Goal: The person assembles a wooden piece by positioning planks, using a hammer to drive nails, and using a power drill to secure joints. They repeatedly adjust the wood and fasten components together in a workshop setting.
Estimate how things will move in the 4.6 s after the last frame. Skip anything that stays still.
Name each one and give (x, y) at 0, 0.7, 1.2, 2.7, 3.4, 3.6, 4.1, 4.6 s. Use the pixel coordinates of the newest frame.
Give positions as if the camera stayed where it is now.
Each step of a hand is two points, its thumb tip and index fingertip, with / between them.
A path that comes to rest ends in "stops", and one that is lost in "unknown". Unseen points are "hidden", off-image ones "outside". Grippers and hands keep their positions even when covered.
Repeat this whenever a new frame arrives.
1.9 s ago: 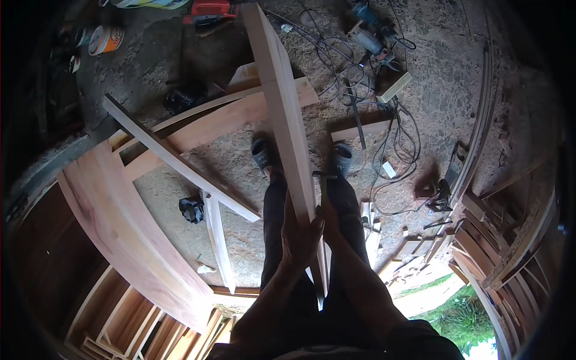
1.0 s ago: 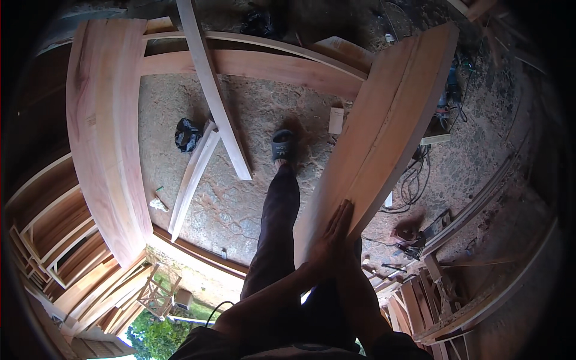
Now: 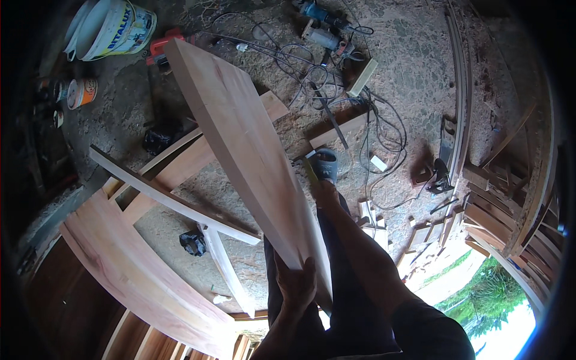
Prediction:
wide wooden panel with battens: (256, 166) (279, 179) (280, 193) (326, 272) (333, 287) (344, 300) (348, 320) (351, 319)
hammer with green handle: (311, 171) (365, 168) (368, 172) stops
left hand: (314, 259)/(280, 243) (297, 248)/(270, 236) (296, 234)/(276, 214) (280, 204)/(266, 191) (285, 205)/(276, 189) (318, 275)/(301, 258) (344, 309)/(333, 294) (348, 309)/(339, 296)
right hand: (313, 184)/(314, 190) (369, 183)/(366, 185) (362, 318)/(363, 312) (312, 278)/(315, 275) (331, 307)/(333, 303) (340, 324)/(341, 321) (353, 333)/(355, 331) (354, 333)/(354, 331)

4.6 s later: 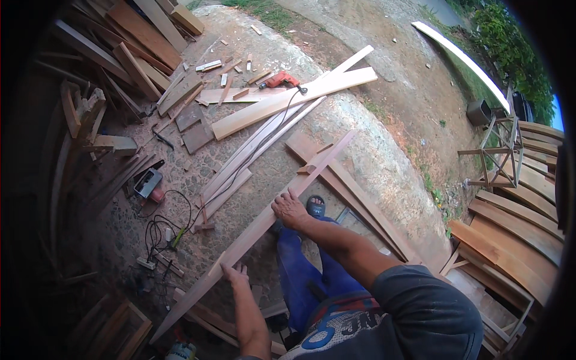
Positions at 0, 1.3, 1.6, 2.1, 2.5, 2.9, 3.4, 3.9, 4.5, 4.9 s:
wide wooden panel with battens: (252, 234) (286, 216) (292, 214) (267, 209) (246, 245) (222, 270) (207, 286) (189, 308) (171, 325) (169, 326)
red corded power drill: (282, 81) (282, 81) (278, 80) (282, 72) (271, 43) (191, 139) (155, 235) (157, 271) (148, 287) (156, 291)
left hand: (221, 263)/(227, 262) (264, 241)/(266, 245) (270, 238)/(269, 242) (266, 227)/(260, 235) (261, 229)/(257, 241) (229, 247)/(231, 262) (211, 267)/(214, 275) (185, 304)/(186, 309) (167, 322)/(171, 325) (164, 324)/(169, 328)
right hand: (279, 211)/(280, 209) (309, 90)/(311, 90) (294, 86)/(298, 85) (291, 75)/(292, 75) (290, 54)/(288, 57) (220, 139)/(216, 138) (157, 242)/(167, 238) (150, 271)/(161, 270) (139, 288)/(147, 289) (146, 293)/(154, 293)

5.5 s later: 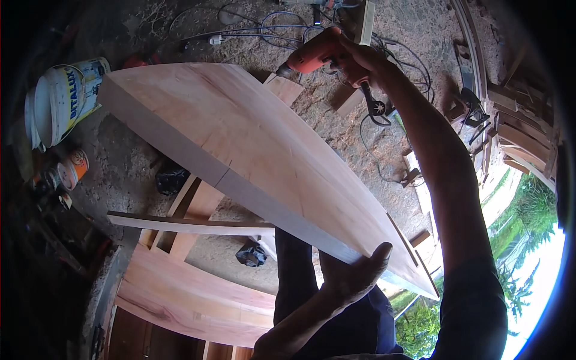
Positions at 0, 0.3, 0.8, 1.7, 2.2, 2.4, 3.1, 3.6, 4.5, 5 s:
wide wooden panel with battens: (275, 171) (275, 168) (314, 148) (284, 159) (251, 157) (248, 165) (246, 179) stops
red corded power drill: (322, 52) (321, 52) (325, 53) (317, 47) (316, 43) (313, 41) (306, 40) (309, 42) stops
left hand: (392, 249)/(359, 225) (393, 251)/(363, 227) (400, 241)/(332, 198) (389, 235)/(335, 200) (363, 235)/(337, 209) (374, 251)/(363, 227) (348, 248)/(367, 239) (347, 248)/(368, 240) (346, 249)/(369, 242) (336, 249)/(364, 246)
right hand: (341, 35)/(338, 58) (338, 36)/(338, 60) (342, 38)/(334, 60) (335, 30)/(341, 50) (332, 22)/(333, 38) (327, 20)/(332, 36) (318, 19)/(327, 36) (322, 21)/(331, 40) (323, 25)/(330, 43) (324, 28)/(333, 46)

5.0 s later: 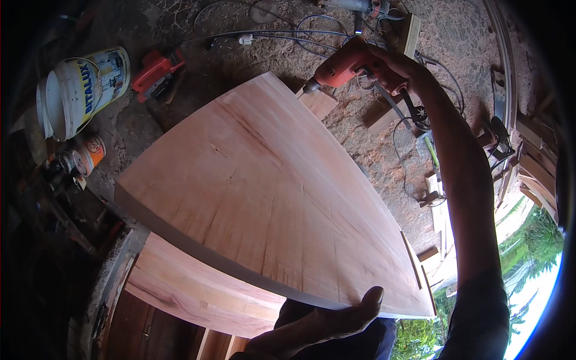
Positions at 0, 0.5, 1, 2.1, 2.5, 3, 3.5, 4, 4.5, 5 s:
wide wooden panel with battens: (275, 202) (276, 204) (277, 206) (357, 233) (357, 232) (347, 227) (351, 224) (352, 222) (343, 261) (360, 196)
hammer with green handle: (432, 151) (432, 151) (432, 151) (432, 151) (432, 151) (432, 151) (432, 151) (433, 152) (415, 231) hidden
red corded power drill: (349, 62) (350, 61) (343, 63) (441, 155) (415, 167) (410, 170) stops
left hand: (350, 282)/(375, 283) (349, 279)/(373, 279) (353, 283)/(373, 282) (289, 278)/(259, 262) (295, 293)/(249, 273) (282, 298)/(233, 291) (304, 302)/(272, 309) (337, 269)/(311, 244) (366, 273)/(305, 217) (263, 247)/(266, 241)
right hand: (369, 46)/(375, 67) (366, 45)/(370, 64) (363, 47)/(364, 66) (441, 171)/(434, 160) (420, 183)/(412, 177) (413, 186)/(404, 183) (419, 168)/(420, 161) (437, 172)/(434, 167) (407, 281)/(409, 256) (402, 261)/(431, 244)

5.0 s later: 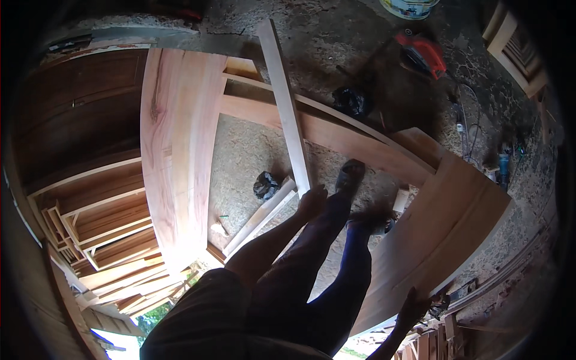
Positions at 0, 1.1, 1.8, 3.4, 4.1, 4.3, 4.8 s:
wide wooden panel with battens: (428, 243) (442, 247) (438, 240) (382, 229) (379, 213) stops
hammer with green handle: hidden hidden hidden (425, 256) (434, 255) (474, 255) (473, 224)
left hand: (326, 193)/(325, 191) (269, 178)/(270, 177) (270, 190)/(269, 187) (449, 175)/(446, 169) (433, 160)/(429, 156) (433, 166)/(429, 161) (430, 164)/(428, 158)
right hand: (413, 289)/(424, 295) (411, 312)/(425, 317) (409, 298)/(428, 297) (405, 295)/(417, 280) (424, 283)/(432, 268) (438, 248)/(445, 247) (442, 206)/(448, 201)

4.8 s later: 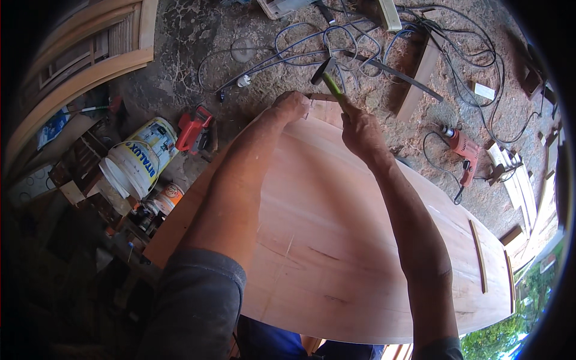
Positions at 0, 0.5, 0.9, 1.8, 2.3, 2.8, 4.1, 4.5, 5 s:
wide wooden panel with battens: (333, 238) (333, 238) (333, 238) (380, 170) (295, 232) (277, 221) (313, 217) (321, 213) (334, 234)
hammer with green handle: (334, 88) (331, 78) (339, 72) hidden hidden hidden (333, 108) (344, 90) (348, 104)
left hand: (307, 109)/(300, 114) (306, 110)/(300, 115) (309, 110)/(303, 112) (235, 308)/(181, 263) (299, 279)/(257, 242) (304, 283)/(259, 248) (322, 295)/(315, 292) (215, 243)/(221, 218) (297, 109)/(293, 112)
right hand: (345, 117)/(340, 99) (351, 108)/(348, 91) (351, 114)/(347, 95) (423, 171)/(423, 171) (427, 154)/(429, 160) (392, 147)/(392, 143) (345, 118)/(344, 98) (351, 118)/(352, 100) (364, 131)/(366, 113)

